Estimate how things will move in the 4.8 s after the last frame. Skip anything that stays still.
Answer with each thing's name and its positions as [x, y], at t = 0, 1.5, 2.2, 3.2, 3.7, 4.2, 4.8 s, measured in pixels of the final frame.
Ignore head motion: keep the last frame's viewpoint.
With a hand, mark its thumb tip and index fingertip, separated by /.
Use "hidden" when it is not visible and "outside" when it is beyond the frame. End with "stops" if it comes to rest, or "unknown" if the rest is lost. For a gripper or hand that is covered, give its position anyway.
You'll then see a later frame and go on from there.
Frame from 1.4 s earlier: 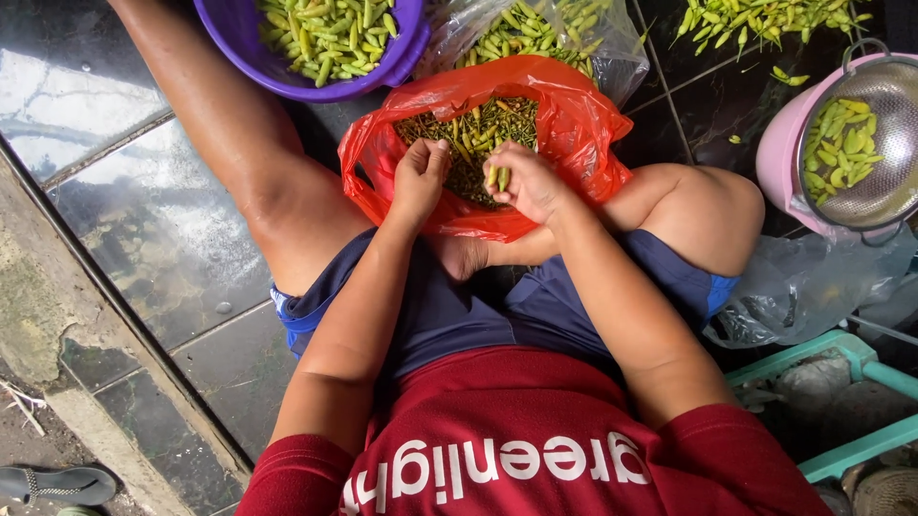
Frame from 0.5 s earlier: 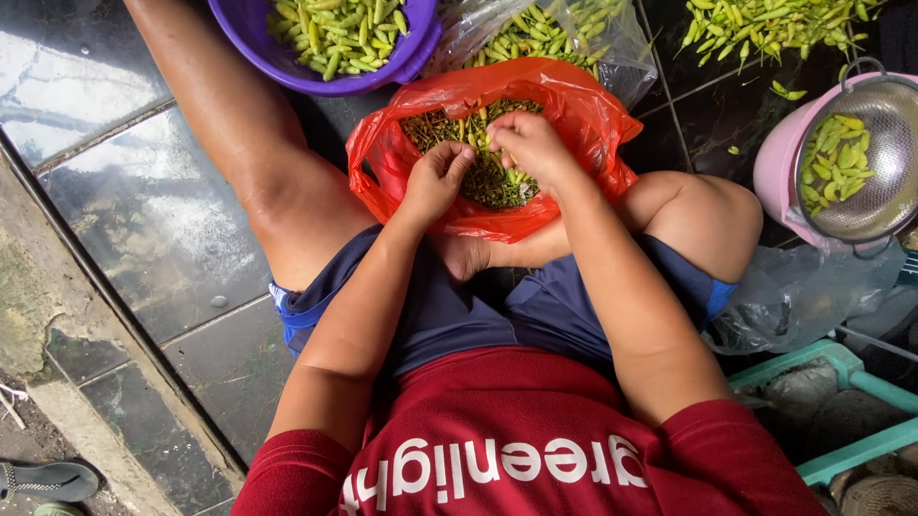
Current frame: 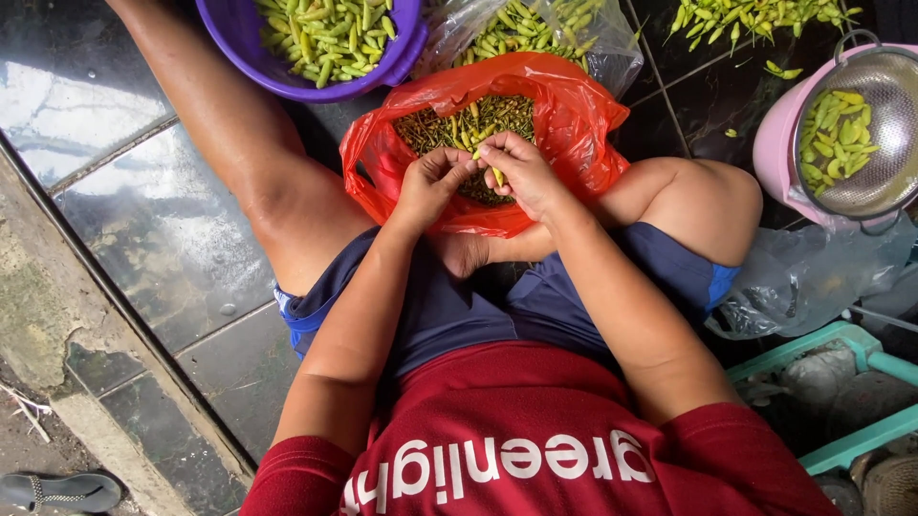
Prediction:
handful of green chili peppers: [495, 172] [510, 140] hidden [499, 161] [487, 154] [476, 149] [483, 173]
left hand: [478, 167]/[476, 163] [460, 158]/[459, 157] [451, 155]/[451, 156] [476, 168]/[472, 178] [466, 172]/[460, 163] [463, 155]/[454, 145] [460, 155]/[457, 165]
right hand: [483, 148]/[482, 148] [506, 114]/[503, 114] [476, 111]/[485, 109] [486, 126]/[488, 149] [477, 131]/[477, 127] [472, 154]/[475, 147] [469, 181]/[472, 171]

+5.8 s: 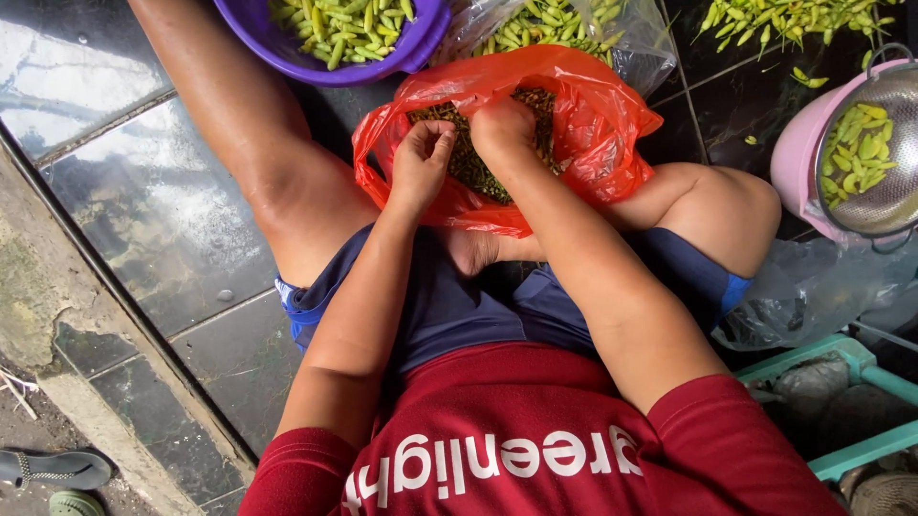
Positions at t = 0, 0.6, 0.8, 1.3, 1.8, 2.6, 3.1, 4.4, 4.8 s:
handful of green chili peppers: [505, 157] [490, 168] [492, 171] [497, 167] [533, 165] [499, 131] [518, 143] hidden hidden
left hand: [449, 136]/[452, 130] [475, 152]/[472, 159] [476, 154]/[473, 165] [472, 148]/[474, 163] [453, 132]/[452, 139] [456, 142]/[459, 142] [484, 167]/[485, 176] [467, 168]/[462, 147] [472, 154]/[466, 152]
right hand: [488, 123]/[494, 118] [483, 175]/[491, 164] [488, 175]/[495, 169] [486, 174]/[488, 162] [523, 143]/[527, 142] [486, 128]/[489, 123] [498, 139]/[501, 135] [483, 145]/[494, 146] [488, 161]/[494, 152]

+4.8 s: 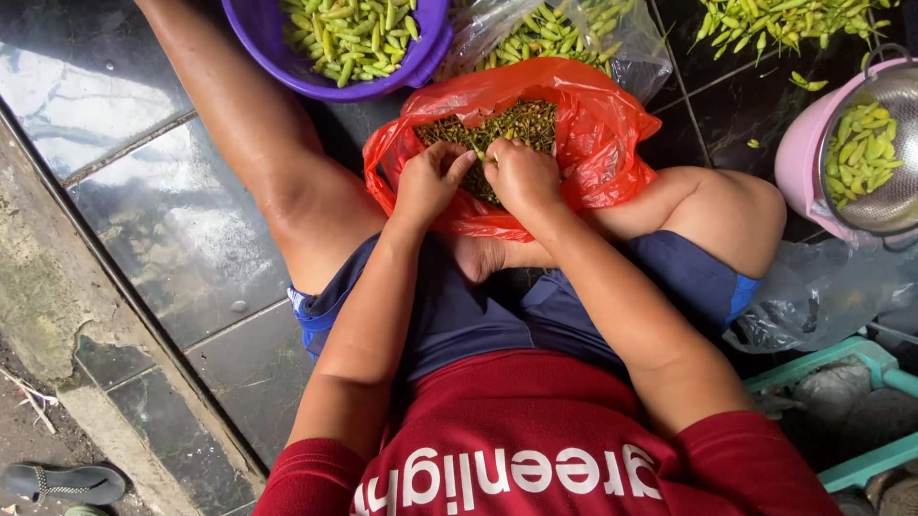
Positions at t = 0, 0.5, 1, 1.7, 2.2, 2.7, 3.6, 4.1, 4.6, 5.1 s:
handful of green chili peppers: hidden [497, 175] [495, 174] [526, 133] [514, 153] [501, 172] [504, 174] [497, 166] [503, 169] [444, 122]
left hand: [472, 160]/[466, 158] [484, 160]/[479, 166] [478, 157]/[475, 172] [457, 159]/[454, 147] [469, 167]/[467, 162] [487, 168]/[485, 172] [482, 163]/[480, 174] [469, 151]/[473, 165] [432, 125]/[442, 137] [440, 138]/[440, 144]
right hand: [489, 167]/[494, 158] [484, 180]/[488, 169] [489, 177]/[492, 170] [510, 141]/[509, 135] [511, 147]/[500, 144] [493, 179]/[497, 168] [490, 182]/[492, 168] [480, 174]/[482, 161] [496, 178]/[499, 166] [433, 90]/[431, 96]

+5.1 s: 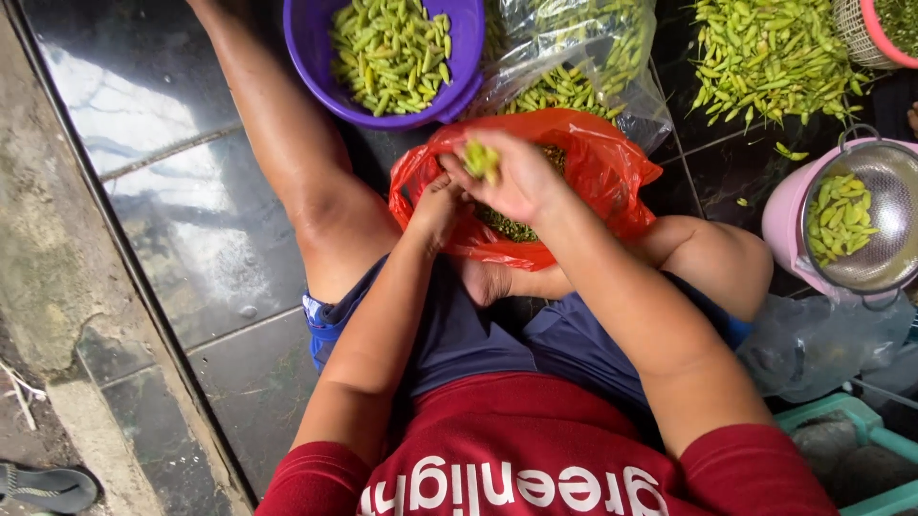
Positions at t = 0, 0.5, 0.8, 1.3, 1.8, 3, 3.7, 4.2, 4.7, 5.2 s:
small bunch of green chili peppers: hidden hidden hidden [517, 189] [521, 194] [520, 204] [514, 207] [517, 203] [553, 185] [511, 185]
left hand: [468, 175]/[467, 180] [475, 182]/[471, 180] [496, 192]/[491, 187] [514, 195]/[504, 183] [511, 191]/[510, 196] [500, 207]/[495, 200] [505, 212]/[505, 213] [508, 207]/[508, 205] [487, 183]/[483, 175] [487, 187]/[485, 183]
right hand: [475, 131]/[470, 136] [501, 181]/[493, 167] [533, 195]/[536, 190] [518, 197]/[525, 189] [528, 195]/[525, 187] [519, 212]/[524, 205] [518, 213]/[519, 207] [518, 208]/[518, 203] [548, 164]/[549, 156] [511, 194]/[515, 189]

